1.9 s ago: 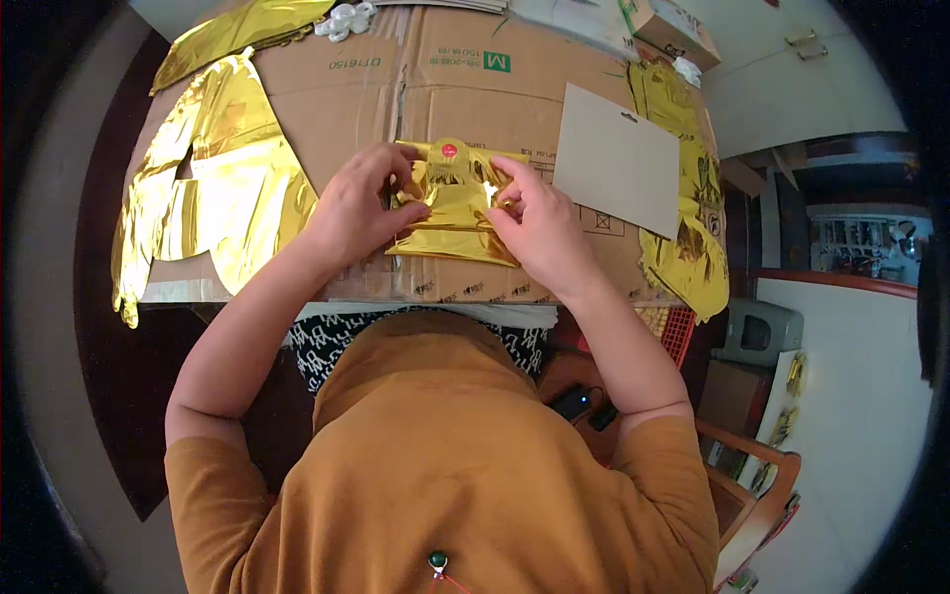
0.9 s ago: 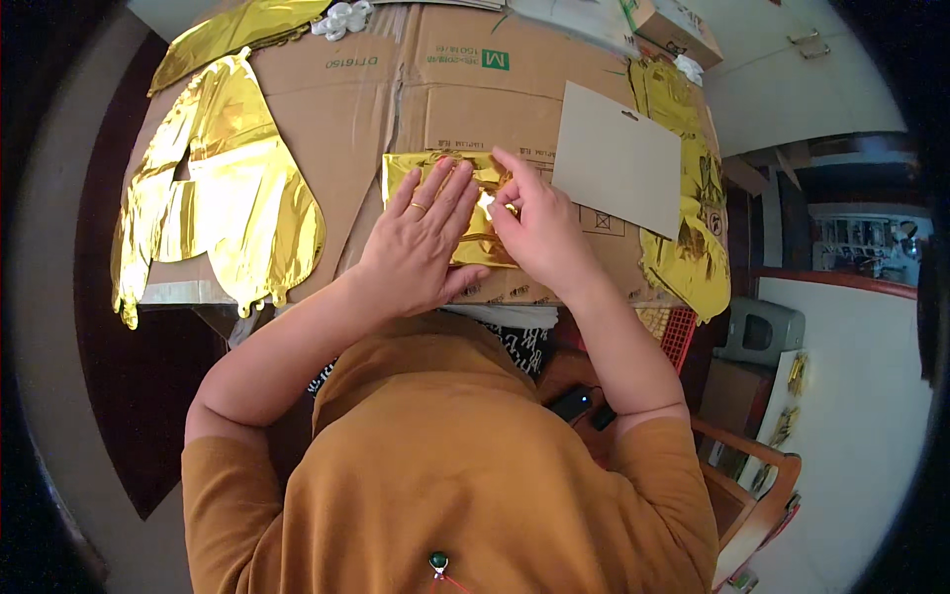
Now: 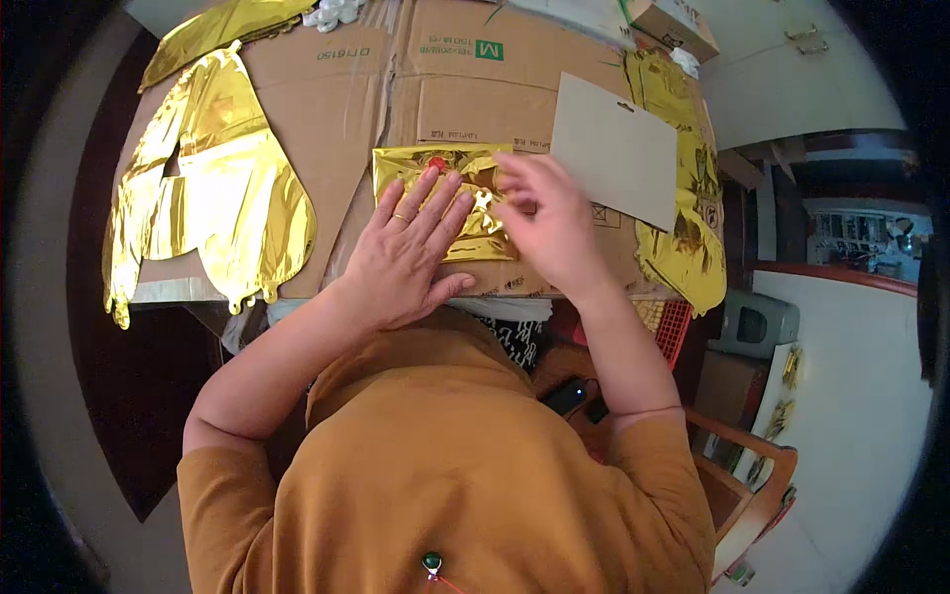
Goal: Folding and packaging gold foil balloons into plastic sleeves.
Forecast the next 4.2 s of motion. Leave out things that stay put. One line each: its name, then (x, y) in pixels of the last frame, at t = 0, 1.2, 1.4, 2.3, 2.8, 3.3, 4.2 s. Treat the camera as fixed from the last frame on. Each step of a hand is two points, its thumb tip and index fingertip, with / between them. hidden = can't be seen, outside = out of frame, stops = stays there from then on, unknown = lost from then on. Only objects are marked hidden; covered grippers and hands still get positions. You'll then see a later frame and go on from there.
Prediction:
small white ribbon coil: hidden hidden hidden hidden (345, 14) outside (465, 236)
left hand: (469, 277)/(464, 192) (465, 283)/(460, 191) (432, 262)/(440, 169) (471, 267)/(456, 175) (473, 266)/(458, 173) (476, 268)/(460, 174) (432, 235)/(452, 163)
right hand: (503, 204)/(502, 157) (441, 296)/(464, 218) (441, 303)/(463, 223) (498, 234)/(495, 187) (344, 16)/(349, 15) outside (486, 257)/(475, 236)

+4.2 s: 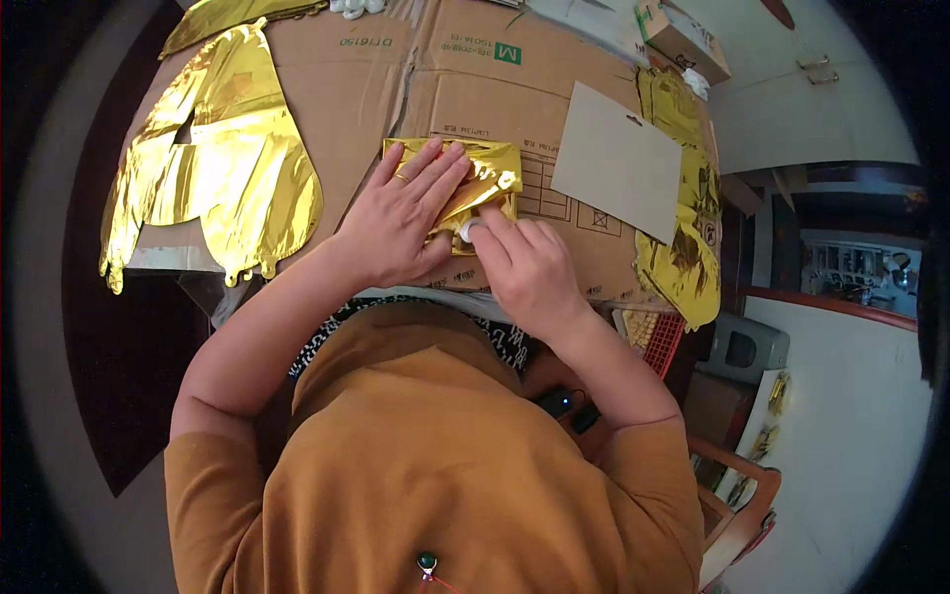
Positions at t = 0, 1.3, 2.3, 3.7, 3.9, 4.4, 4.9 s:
folded gold foil balloon: (460, 193) (461, 202) (464, 206) (457, 250) (464, 258) (641, 182) (588, 193)
gray backing card with hang slot: (617, 162) (617, 162) (617, 162) (617, 162) (617, 162) (617, 162) (570, 183)
left hand: (436, 228)/(462, 159) (437, 236)/(466, 162) (444, 241)/(465, 163) (406, 265)/(457, 192) (372, 226)/(426, 183) (528, 147)/(550, 125) (492, 215)/(508, 174)
right hand: (488, 252)/(479, 231) (487, 239)/(486, 200) (469, 216)/(503, 146) (487, 292)/(486, 243) (505, 296)/(500, 252) (651, 224)/(634, 195) (595, 221)/(582, 195)

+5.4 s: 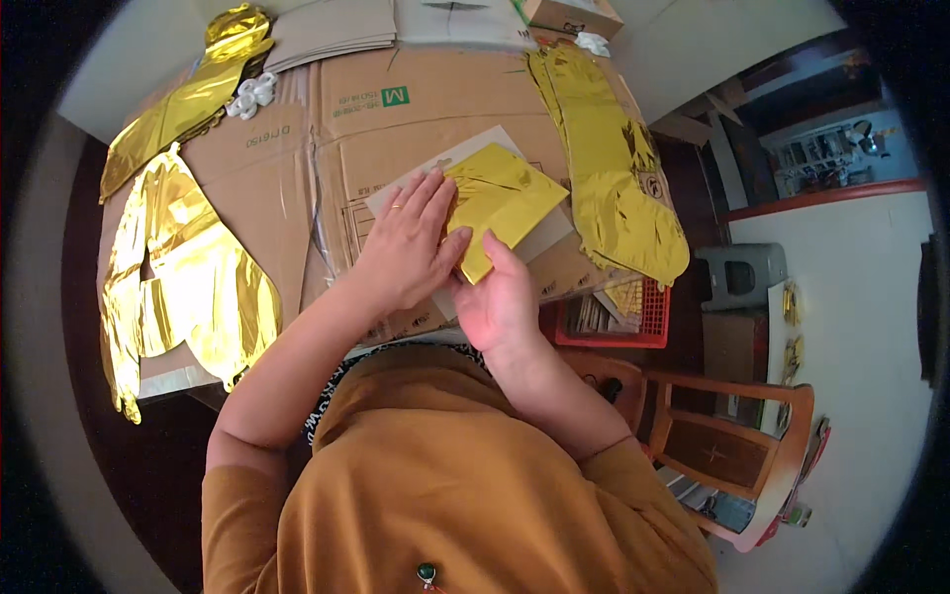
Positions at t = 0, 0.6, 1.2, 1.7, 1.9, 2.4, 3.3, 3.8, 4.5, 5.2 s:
folded gold foil balloon: (491, 206) (488, 218) (475, 225) (463, 232) (464, 235) (462, 239) (464, 240) (461, 238) (452, 233) (466, 249)
gray backing card with hang slot: (472, 220) (481, 218) (468, 224) (466, 227) (471, 227) (469, 234) (469, 234) (469, 234) (464, 235) (462, 247)
left hand: (462, 233)/(444, 179) (464, 237)/(448, 184) (471, 255)/(449, 186) (425, 271)/(383, 180) (436, 267)/(414, 187) (418, 216)/(409, 179) (409, 220)/(407, 195) (399, 213)/(399, 189) (387, 199)/(391, 167) (398, 234)/(400, 199)
right hand: (492, 227)/(472, 206) (466, 256)/(432, 257) (486, 220)/(497, 163) (481, 228)/(491, 162) (478, 226)/(486, 159) (477, 212)/(480, 161) (490, 282)/(469, 218) (489, 262)/(482, 202) (472, 195)/(459, 179) (484, 203)/(487, 197)

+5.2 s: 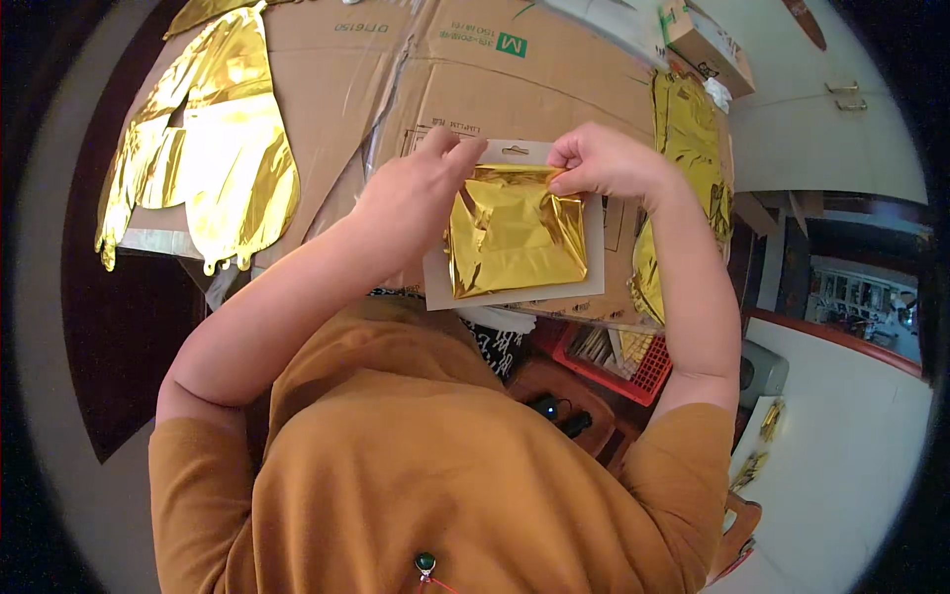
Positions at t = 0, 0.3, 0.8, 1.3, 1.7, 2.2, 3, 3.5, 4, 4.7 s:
folded gold foil balloon: (517, 230) (512, 229) (511, 227) (515, 219) (519, 220) (521, 220) (522, 219) (500, 219) (500, 228) (504, 226)
left hand: (454, 183)/(473, 148) (467, 249)/(490, 177) (458, 267)/(471, 180) (477, 279)/(476, 178) (504, 276)/(491, 170) (498, 276)/(487, 174) (500, 287)/(479, 173) (498, 290)/(477, 170) (498, 257)/(517, 162) (486, 293)/(502, 183)
right hand: (555, 192)/(560, 187) (545, 192)/(556, 187) (546, 189)/(558, 179) (565, 168)/(559, 155) (569, 167)/(564, 157) (580, 177)/(587, 145) (579, 212)/(606, 149) (474, 232)/(510, 154) (470, 237)/(511, 151) (493, 240)/(533, 162)

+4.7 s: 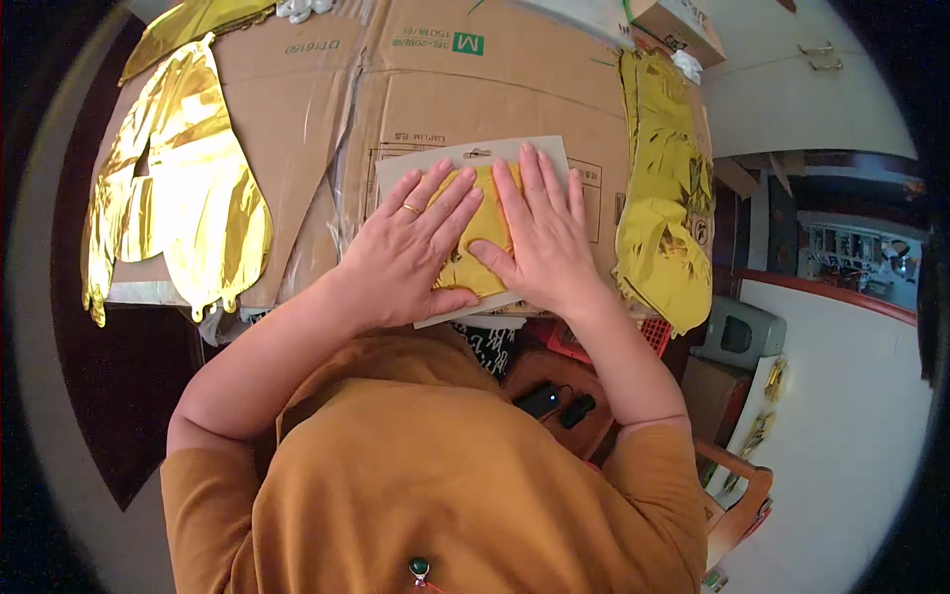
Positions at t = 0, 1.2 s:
left hand: (472, 300)/(474, 189) (448, 307)/(448, 178)

